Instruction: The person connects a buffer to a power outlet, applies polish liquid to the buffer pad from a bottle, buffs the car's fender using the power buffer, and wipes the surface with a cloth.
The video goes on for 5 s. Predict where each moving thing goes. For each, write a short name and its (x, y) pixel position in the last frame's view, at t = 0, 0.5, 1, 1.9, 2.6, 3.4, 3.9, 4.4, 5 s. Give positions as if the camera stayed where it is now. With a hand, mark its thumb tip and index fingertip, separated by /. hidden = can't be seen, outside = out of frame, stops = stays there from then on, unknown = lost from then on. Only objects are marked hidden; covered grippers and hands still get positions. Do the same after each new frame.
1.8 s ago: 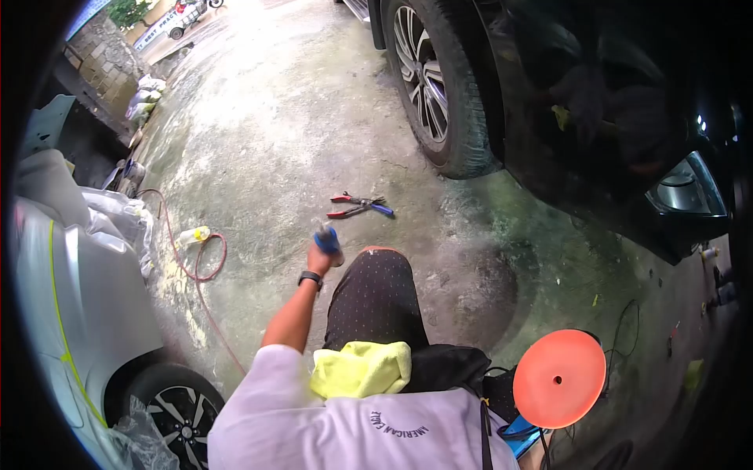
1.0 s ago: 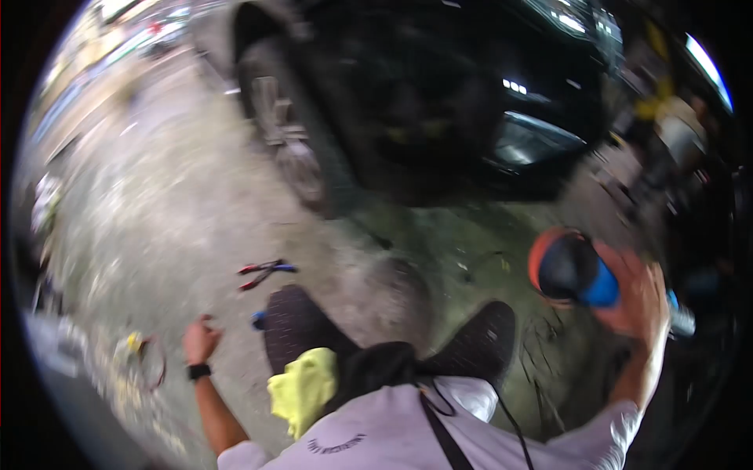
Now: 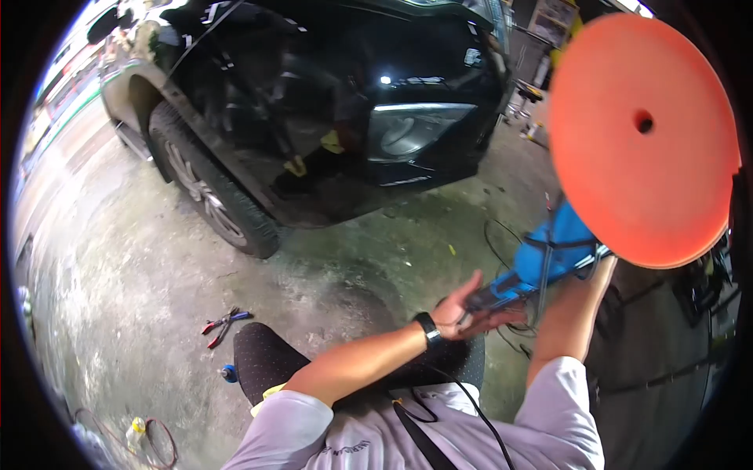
blue power buffer with orange pad: (571, 229) (644, 216) (617, 241) (672, 288) (651, 304) (474, 278) (422, 277) stops
black buffer power cord with plug: (545, 253) (546, 292) (480, 171) (464, 329) (434, 267) (457, 343) (480, 313) (501, 293) (519, 276)
left hand: (466, 262)/(516, 292) (540, 285)/(546, 267) (470, 180)/(489, 195) (486, 299)/(510, 311) (429, 261)/(463, 260) (461, 306)/(454, 291) (424, 298)/(412, 291) (485, 305)/(480, 291) (512, 281)/(511, 278)
right hand: (638, 215)/(628, 178) (650, 228)/(657, 182) (627, 253)/(648, 187) (695, 311)/(707, 268) (632, 346)/(691, 271) (484, 311)/(489, 317) (481, 312)/(484, 316) (490, 294)/(489, 296) (526, 300)/(532, 303)

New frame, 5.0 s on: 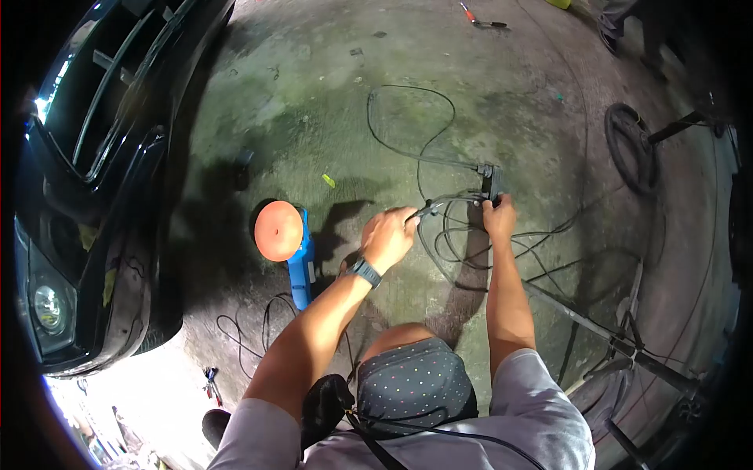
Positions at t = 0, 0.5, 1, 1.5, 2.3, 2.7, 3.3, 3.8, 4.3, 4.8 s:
blue power buffer with orange pad: (299, 261) (299, 261) (299, 261) (299, 261) (287, 275) stops
blue polish bottle: hidden hidden hidden hidden (243, 421) (185, 410) (196, 409) hidden (152, 308) (160, 293)
dark power strip: (493, 184) (463, 213) (461, 223) (461, 227) hidden hidden (455, 230) stops
black buffer power cord with plug: (421, 213) (439, 214) (442, 223) (428, 251) (354, 370) stops
left hand: (417, 218)/(415, 208) (438, 212)/(436, 207) (439, 222)/(439, 217) (394, 290)/(392, 256) (243, 423)/(236, 430) (206, 401)/(193, 388) (205, 392)/(199, 384) (234, 392)/(223, 363) stops
right hand: (487, 197)/(500, 194) (467, 231)/(472, 212) (462, 244)/(466, 224) (461, 241)/(473, 227) (299, 326)/(304, 313) (197, 382)/(192, 374) (225, 351)/(222, 356) unknown

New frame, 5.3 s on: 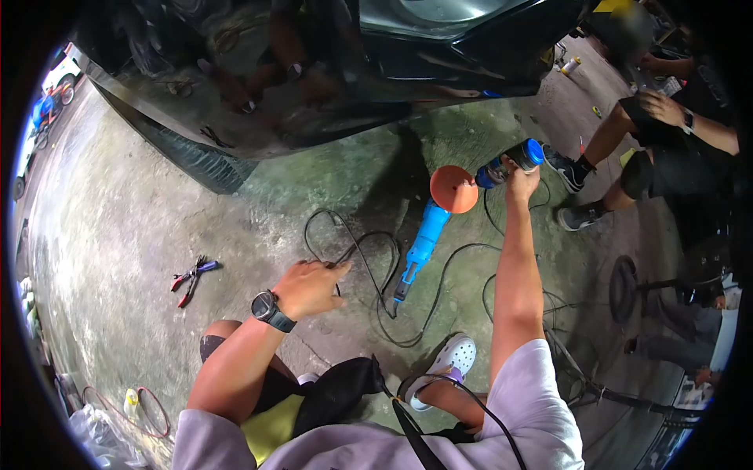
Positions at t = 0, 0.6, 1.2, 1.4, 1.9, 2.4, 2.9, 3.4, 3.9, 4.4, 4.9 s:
blue power buffer with orange pad: (431, 229) (431, 229) (431, 229) (430, 226) (461, 233) (594, 274) (405, 25) (287, 2) (250, 22) (194, 19) outside
blue polish bottle: (509, 163) (487, 175) (522, 387) hidden hidden hidden outside stops
left hand: (340, 301)/(345, 261) (354, 304)/(359, 264) (415, 301)/(399, 277) (408, 291)/(395, 280) (438, 299)/(430, 299) (429, 418)/(407, 398) unknown
right hand: (508, 154)/(520, 151) (486, 162)/(502, 159) (515, 393)/(535, 375) (463, 429)/(475, 422) (509, 336)/(507, 328) (500, 389)/(488, 328) (221, 272)/(319, 217) (201, 240)/(238, 217) (205, 227)/(232, 215) (184, 228)/(204, 211) (161, 247)/(196, 152)

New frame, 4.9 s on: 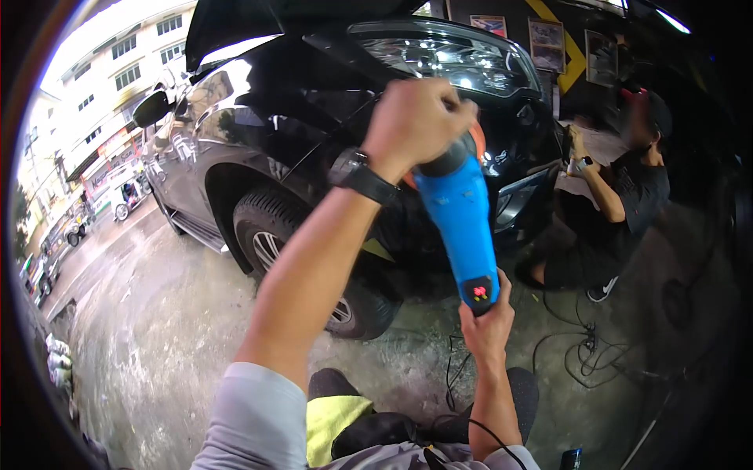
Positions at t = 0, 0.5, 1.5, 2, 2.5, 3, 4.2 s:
blue power buffer with orange pad: (459, 211) (396, 230) (261, 192) (320, 127) (338, 126) (298, 143) (295, 214)
left hand: (470, 109)/(451, 112) (368, 146)/(361, 144) (210, 120)/(220, 125) (274, 43)/(276, 54) (288, 38)/(289, 52) (251, 63)/(256, 72) (237, 140)/(247, 145)
right hand: (467, 300)/(494, 266) (428, 306)/(454, 274) (330, 287)/(329, 237) (399, 243)/(414, 196) (416, 249)/(430, 202) (382, 252)/(393, 202) (395, 310)/(399, 275)

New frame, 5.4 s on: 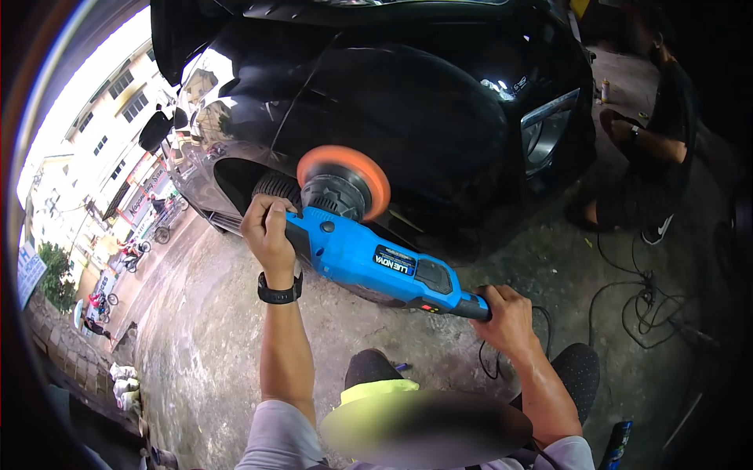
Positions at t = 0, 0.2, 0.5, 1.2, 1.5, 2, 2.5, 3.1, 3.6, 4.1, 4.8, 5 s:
blue power buffer with orange pad: (365, 256) (370, 261) (379, 266) (403, 272) (414, 277) (431, 287) (449, 294) (466, 301) (477, 301) (474, 297) (467, 291) (478, 285)
left hand: (275, 199)/(285, 206) (284, 206)/(292, 213) (293, 215)/(302, 221) (322, 228)/(327, 233) (333, 238)/(338, 242) (361, 254)/(361, 255) (387, 270)/(386, 270) (417, 283)/(413, 284) (432, 288)/(425, 285) (425, 280)/(419, 278) (417, 264)/(410, 261) (440, 253)/(432, 251)
right hand: (477, 309)/(482, 296) (483, 307)/(486, 295) (490, 306)/(493, 295) (509, 305)/(509, 293) (514, 305)/(515, 294) (522, 308)/(523, 297) (528, 307)/(527, 297) (535, 305)/(534, 295) (540, 303)/(539, 297) (537, 305)/(536, 300) (529, 312)/(531, 302) (530, 311)/(534, 298)

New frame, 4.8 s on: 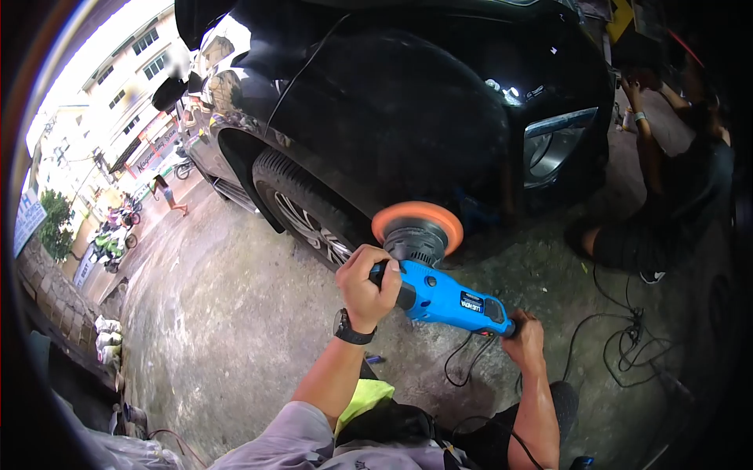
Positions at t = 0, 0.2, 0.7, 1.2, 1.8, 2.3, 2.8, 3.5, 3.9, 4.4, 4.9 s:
blue power buffer with orange pad: (445, 296) (457, 292) (506, 289) (511, 285) (504, 248) (456, 186) (361, 126) (385, 141) (328, 114) (393, 136) (417, 150)
left hand: (394, 260)/(388, 256) (418, 254)/(409, 250) (497, 258)/(489, 257) (502, 256)/(496, 251) (494, 191)/(484, 187) (416, 56)/(398, 63) outside/(300, 14) outside/(315, 16) outside/(278, 18) outside/(323, 17) (364, 8)/(348, 29)
right hand: (508, 328)/(511, 318) (509, 327)/(515, 315) (534, 319)/(540, 308) (529, 314)/(542, 304) (526, 305)/(536, 292) (504, 299)/(523, 286) (442, 274)/(477, 250) (456, 302)/(484, 270) (417, 277)/(450, 241) (458, 292)/(485, 268) (477, 297)/(499, 288)

